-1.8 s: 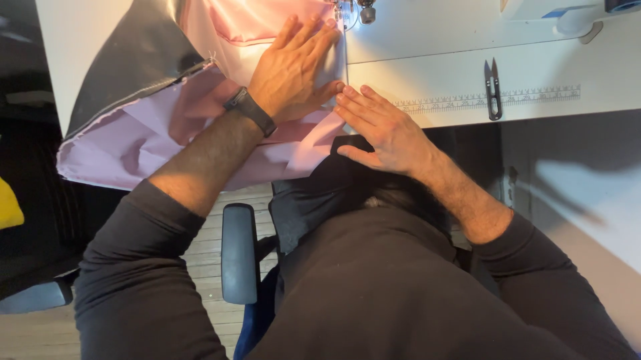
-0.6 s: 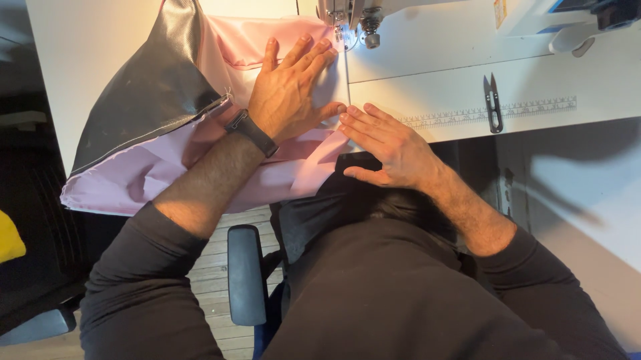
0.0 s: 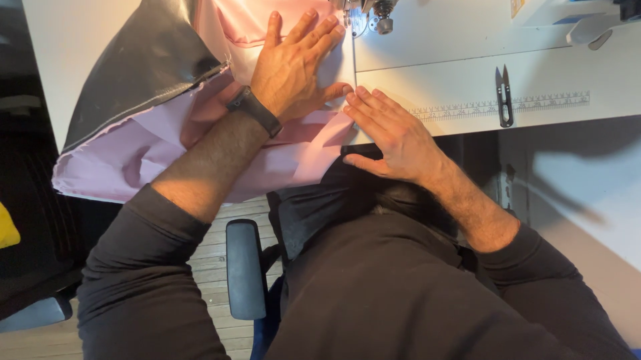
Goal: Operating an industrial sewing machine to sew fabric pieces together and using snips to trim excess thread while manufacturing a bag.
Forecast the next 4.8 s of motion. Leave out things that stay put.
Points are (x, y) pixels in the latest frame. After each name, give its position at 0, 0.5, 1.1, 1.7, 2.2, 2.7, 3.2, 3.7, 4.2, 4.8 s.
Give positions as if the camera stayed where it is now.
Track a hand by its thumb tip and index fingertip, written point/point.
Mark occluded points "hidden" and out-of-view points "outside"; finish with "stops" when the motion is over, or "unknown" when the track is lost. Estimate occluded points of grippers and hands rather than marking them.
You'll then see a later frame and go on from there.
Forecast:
pink-lined fabric bag: (205, 95) (202, 96) (194, 89) (186, 73) (177, 62) (163, 48) (185, 80) (170, 136) (198, 158) (210, 142)
left hand: (346, 89)/(338, 26) (344, 81)/(335, 20) (345, 70)/(330, 16) unknown
right hand: (346, 157)/(349, 105) (346, 154)/(346, 97) (347, 147)/(348, 87) (338, 136)/(347, 69) (340, 123)/(347, 54) (365, 92)/(364, 64) (308, 129)/(301, 127) (333, 141)/(308, 144) (347, 146)/(322, 154) (351, 104)/(353, 113)

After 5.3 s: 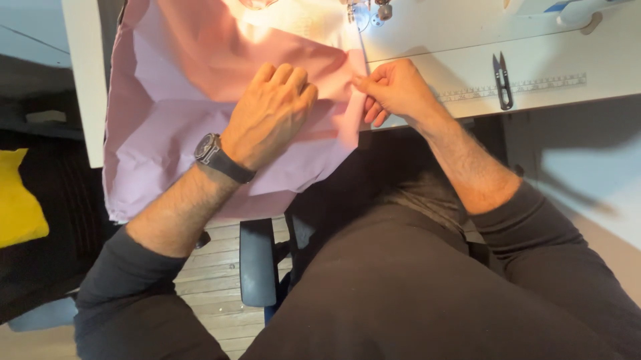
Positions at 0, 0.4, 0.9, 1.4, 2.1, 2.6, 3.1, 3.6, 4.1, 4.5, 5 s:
pink-lined fabric bag: (222, 98) (229, 91) (225, 87) (224, 79) (217, 76) (227, 78) (227, 96) (232, 98) (229, 98) (226, 97) (221, 90)
left hand: (301, 109)/(300, 103) (339, 88)/(344, 48) (336, 86)/(354, 49) (321, 87)/(355, 56) (326, 91)/(345, 67) (333, 101)/(352, 60) (337, 104)/(355, 62) (337, 98)/(358, 58) (337, 106)/(357, 54) (335, 101)/(353, 50) (335, 90)/(352, 36)
right hand: (353, 80)/(363, 97) (350, 85)/(361, 103) (350, 87)/(361, 104) (354, 91)/(367, 106) (358, 89)/(354, 80) (361, 97)/(356, 85) (376, 87)/(362, 68) (366, 87)/(358, 52) (366, 90)/(356, 48) (363, 83)/(355, 42) (365, 73)/(356, 31)

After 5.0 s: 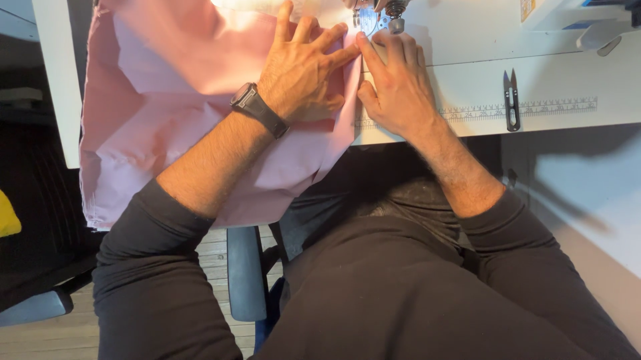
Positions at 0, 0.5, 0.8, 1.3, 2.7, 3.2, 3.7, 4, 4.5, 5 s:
pink-lined fabric bag: (212, 98) (208, 93) (205, 90) (219, 110) (277, 175) (215, 169) (238, 186) (238, 183) (224, 132) (196, 123)
left hand: (336, 99)/(358, 43) (335, 84)/(357, 29) (331, 84)/(356, 34) (90, 185)/(72, 143) unknown
right hand: (369, 84)/(363, 40) (357, 99)/(354, 66) (358, 96)/(353, 64) (357, 171)/(352, 151) (373, 229)/(358, 237) (356, 219)/(343, 224) (356, 192)/(342, 201) (360, 189)/(344, 195) (356, 185)/(341, 192) (338, 184)/(317, 186)

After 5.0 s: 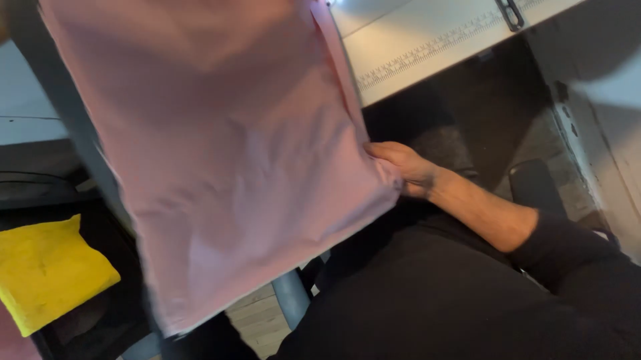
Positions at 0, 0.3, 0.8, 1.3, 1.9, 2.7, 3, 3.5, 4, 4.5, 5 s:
pink-lined fabric bag: (225, 140) (227, 142) (244, 135) (252, 133) (244, 130) (241, 131) (241, 130) (240, 130) (241, 130) (242, 126) (236, 126)
left hand: (153, 136)/(147, 124) (124, 139)/(122, 129) (177, 147)/(179, 128) (344, 69)/(345, 17) (335, 101)/(369, 66) (339, 129)/(372, 102) (341, 128)/(374, 104) (346, 128)/(372, 103) (352, 104)/(360, 93) (354, 54)/(335, 22) (356, 63)/(324, 10)
right hand: (367, 144)/(349, 155) (374, 142)/(354, 147) (374, 146)/(357, 151) (379, 150)/(364, 161) (382, 150)/(376, 164) (372, 114)/(372, 131) (374, 117)/(372, 129) (380, 119)/(381, 126) (380, 116)/(369, 116) (388, 118)/(375, 115) (383, 119)/(375, 116)

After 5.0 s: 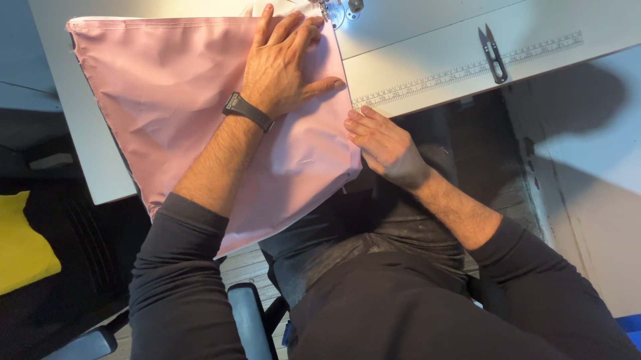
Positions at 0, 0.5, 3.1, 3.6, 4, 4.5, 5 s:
pink-lined fabric bag: (212, 122) (214, 121) hidden (223, 122) (202, 121) (234, 105) (253, 114)
right hand: (361, 140)/(352, 135) (364, 140)/(352, 131) (368, 88)/(362, 76) (346, 164)/(344, 152) (371, 158)/(352, 157) (358, 158)/(352, 164) (360, 158)/(353, 168)

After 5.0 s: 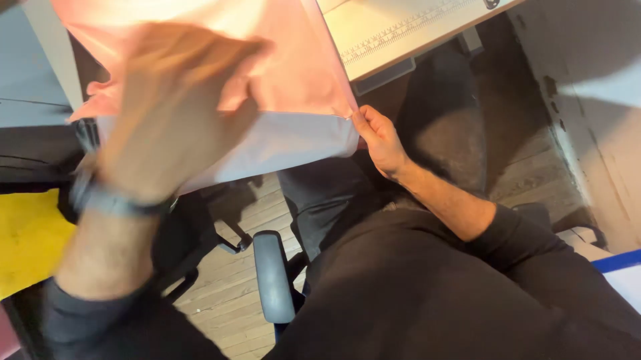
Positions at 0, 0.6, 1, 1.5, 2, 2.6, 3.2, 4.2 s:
pink-lined fabric bag: (245, 85) (231, 101) (235, 107) (237, 108) (226, 106) (218, 105) (209, 100) (205, 91)
left hand: (233, 91)/(237, 69) (281, 103)/(311, 76) (302, 87)/(329, 40) (303, 91)/(332, 43) (298, 100)/(333, 49) (306, 93)/(339, 58) (327, 98)/(346, 59) (328, 65)/outside
right hand: (358, 115)/(352, 127) (348, 120)/(346, 128) (346, 124)/(350, 135) (351, 116)/(344, 130) (354, 113)/(349, 101) (353, 108)/(349, 108) (354, 121)/(351, 121) (356, 107)/(349, 104)

